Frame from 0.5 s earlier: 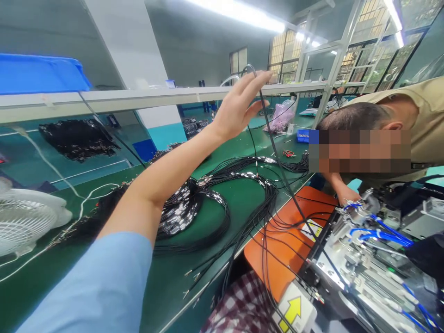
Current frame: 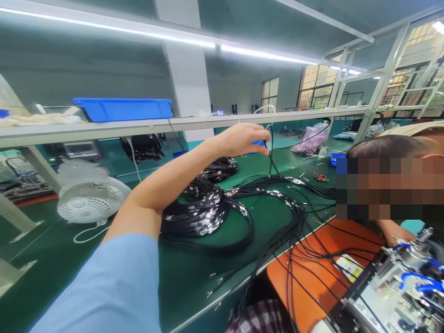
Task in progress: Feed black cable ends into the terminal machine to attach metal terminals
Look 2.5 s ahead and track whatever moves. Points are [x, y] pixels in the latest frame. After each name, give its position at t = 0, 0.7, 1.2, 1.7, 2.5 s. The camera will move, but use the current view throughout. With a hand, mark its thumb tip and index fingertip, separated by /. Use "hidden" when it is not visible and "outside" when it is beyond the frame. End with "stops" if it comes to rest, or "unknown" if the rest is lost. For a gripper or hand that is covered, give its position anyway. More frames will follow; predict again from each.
thin black cable: [271, 155] outside outside outside outside
left hand: [269, 153]/[267, 147] outside outside outside outside

